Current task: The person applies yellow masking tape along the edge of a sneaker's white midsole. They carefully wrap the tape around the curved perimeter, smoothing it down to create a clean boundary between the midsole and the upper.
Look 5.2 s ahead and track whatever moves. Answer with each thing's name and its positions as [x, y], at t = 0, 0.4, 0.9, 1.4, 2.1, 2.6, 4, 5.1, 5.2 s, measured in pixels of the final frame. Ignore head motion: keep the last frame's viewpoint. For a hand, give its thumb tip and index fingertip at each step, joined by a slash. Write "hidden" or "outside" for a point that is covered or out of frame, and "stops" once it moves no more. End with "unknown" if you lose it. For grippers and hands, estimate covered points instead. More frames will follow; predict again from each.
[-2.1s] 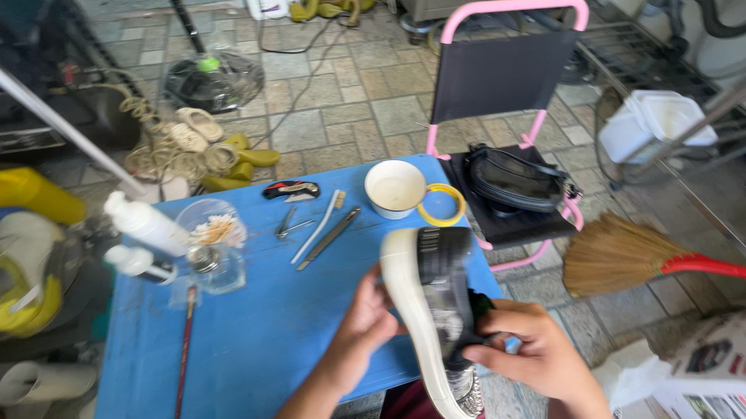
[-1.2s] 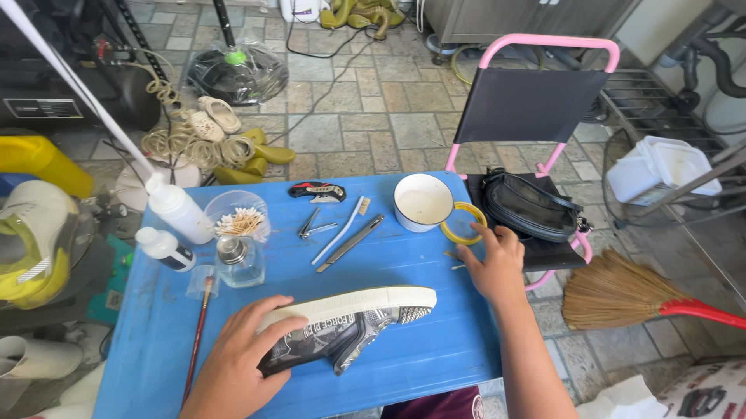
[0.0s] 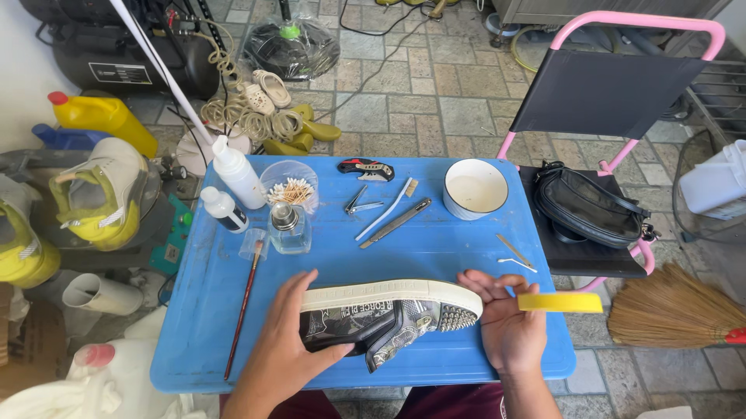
black patterned sneaker with white sole: [385, 318] [463, 295] [523, 312] [518, 318] [512, 325] [476, 317] [380, 310] [390, 310] [390, 310]
yellow masking tape roll: [559, 303] [562, 271] [643, 292] [630, 308] [624, 317] [576, 313] [456, 316] [488, 358] [487, 349]
slim metal utility knife: [396, 222] [396, 222] [396, 222] [402, 216] [402, 208] stops
left hand: [351, 343]/[315, 262] [358, 288]/[364, 265] [436, 357]/[406, 298] [383, 287]/[385, 244] [391, 265]/[401, 252] [383, 257]/[387, 245] [355, 334]/[347, 318] [473, 396]/[446, 359] [470, 390]/[444, 355]
right hand: [535, 285]/[499, 282] [570, 264]/[537, 265] [656, 299]/[621, 290] [641, 312]/[605, 303] [634, 317]/[596, 310] [584, 313]/[558, 301] [478, 291]/[469, 284] [517, 255]/[524, 245] [516, 255]/[522, 247]

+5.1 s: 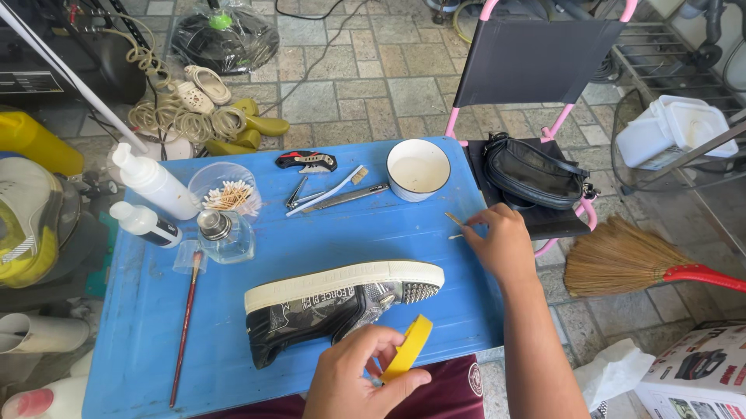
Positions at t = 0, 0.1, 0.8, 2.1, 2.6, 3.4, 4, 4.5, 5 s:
yellow masking tape roll: [407, 348] [403, 343] [401, 332] [399, 334] [405, 338] [396, 337] [390, 332] [398, 331] [424, 322]
thin loose blade: [458, 221] [458, 219] [441, 319] [420, 331] hidden hidden hidden [438, 279] [463, 244]
left hand: [425, 376]/[399, 343] [423, 371]/[395, 340] [426, 361]/[393, 335] [428, 363]/[397, 337] [431, 368]/[398, 340] [425, 360]/[398, 339] [417, 356]/[391, 332] [413, 354]/[390, 330] [411, 342]/[399, 317]
right hand: [466, 231]/[472, 221] [466, 231]/[471, 223] [455, 335]/[458, 331] [435, 349]/[420, 332] [434, 340]/[424, 324] [431, 346]/[420, 335] [421, 340]/[412, 327] [450, 288]/[452, 276] [475, 306]/[454, 289]

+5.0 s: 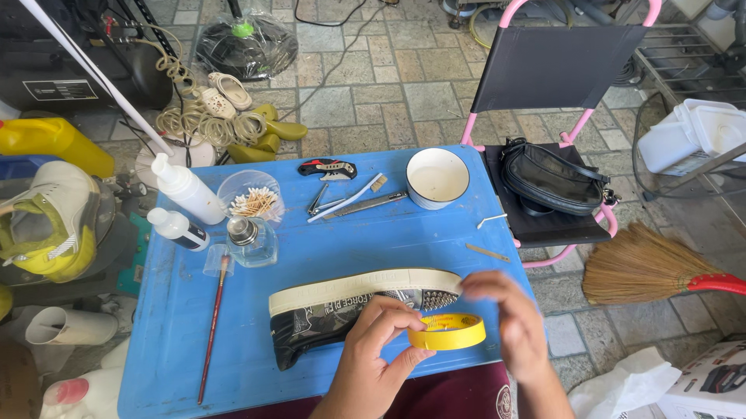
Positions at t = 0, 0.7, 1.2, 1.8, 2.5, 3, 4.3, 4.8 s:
yellow masking tape roll: [446, 332] [441, 264] [441, 274] [435, 282] [437, 288] [442, 288] [439, 282] [444, 265]
left hand: [433, 351]/[421, 326] [375, 348]/[369, 269] [414, 299]/[412, 275] [406, 297]/[401, 277] [414, 300]/[395, 296] [398, 286]/[401, 270] [430, 315]/[411, 267] [417, 286]/[411, 278]
right hand: [498, 316]/[475, 299] [439, 299]/[434, 284] [436, 317]/[430, 298] [431, 326]/[425, 307] [432, 335]/[426, 316] [466, 326]/[446, 324] [444, 310]/[440, 296] [422, 304]/[424, 279]

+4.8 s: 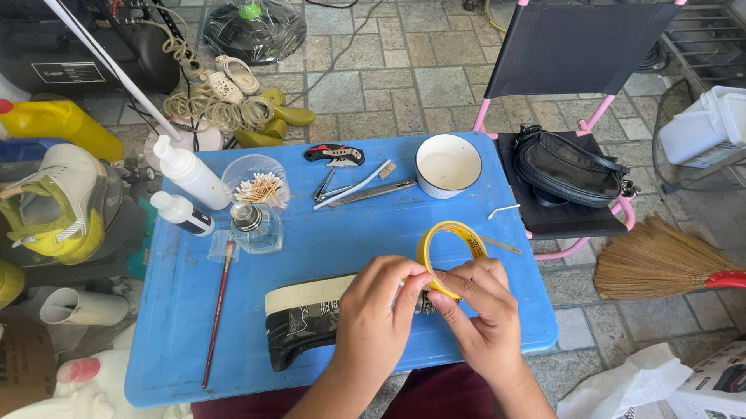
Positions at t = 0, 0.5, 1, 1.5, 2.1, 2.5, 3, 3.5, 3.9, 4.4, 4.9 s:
yellow masking tape roll: [452, 258] [474, 277] [466, 248] [460, 252] [459, 265] [473, 270] [477, 273] [479, 272] stops
small torn piece of yellow tape: hidden hidden [356, 390] [261, 387] [252, 386] stops
left hand: [424, 279]/[418, 271] [405, 262]/[408, 266] [346, 388]/[345, 381] [255, 388]/[240, 385] [414, 315]/[384, 323] [448, 299]/[433, 304] [449, 308]/[436, 304] [451, 306]/[439, 307] [456, 303]/[446, 304] [459, 306]/[442, 307] [461, 301]/[452, 300]
right hand: [428, 298]/[432, 272] [431, 308]/[442, 288] [468, 280]/[460, 266] [465, 287]/[455, 271] [446, 307]/[446, 285] [448, 310]/[453, 290] [452, 314]/[457, 294] [450, 310]/[457, 293] [453, 311]/[457, 294] [453, 310]/[457, 291] [456, 308]/[459, 288]

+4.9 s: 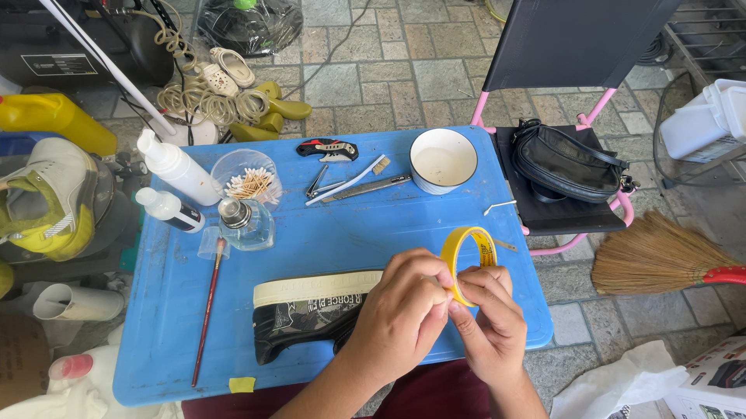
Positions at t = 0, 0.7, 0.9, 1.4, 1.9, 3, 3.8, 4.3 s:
yellow masking tape roll: [469, 265] [468, 267] [466, 269] [461, 329] [445, 362] [448, 348] stops
thin loose blade: [504, 243] [504, 243] [504, 243] [490, 234] [490, 253] [468, 356] hidden hidden
left hand: [450, 300]/[440, 299] [446, 302]/[441, 298] [463, 308]/[452, 279] [467, 365]/[476, 290] [447, 326]/[453, 318] [441, 317]/[453, 312] stops
right hand: [446, 306]/[449, 286] [446, 306]/[448, 288] [462, 313]/[454, 293] [494, 242]/[499, 228] [498, 261]/[501, 253] [476, 364]/[473, 353] [479, 359]/[468, 343] [478, 357]/[468, 343]

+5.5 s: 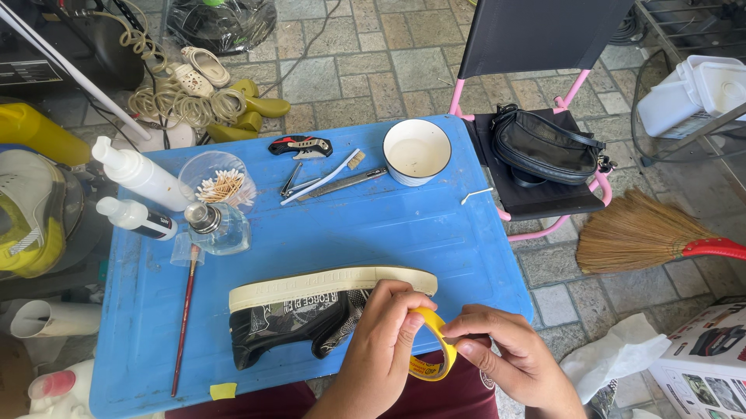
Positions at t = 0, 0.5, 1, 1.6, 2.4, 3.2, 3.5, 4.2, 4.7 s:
yellow masking tape roll: [429, 345] [428, 342] [442, 336] [450, 314] [443, 313] [429, 314] [426, 315] [418, 311] [413, 297]
left hand: [419, 313]/[430, 305] [416, 312]/[426, 305] [404, 322]/[415, 308] [367, 325]/[388, 331] [392, 322]/[362, 315] [396, 321]/[376, 302] [393, 320]/[368, 310] [384, 317]/[362, 303] [374, 312]/[352, 293]
right hand: [462, 346]/[450, 333] [453, 343]/[444, 334] [469, 259]/[470, 248] [455, 324]/[460, 309] [440, 345]/[455, 326] [420, 356]/[440, 344] [422, 358]/[439, 342] [408, 352]/[426, 341] [404, 339]/[422, 325]

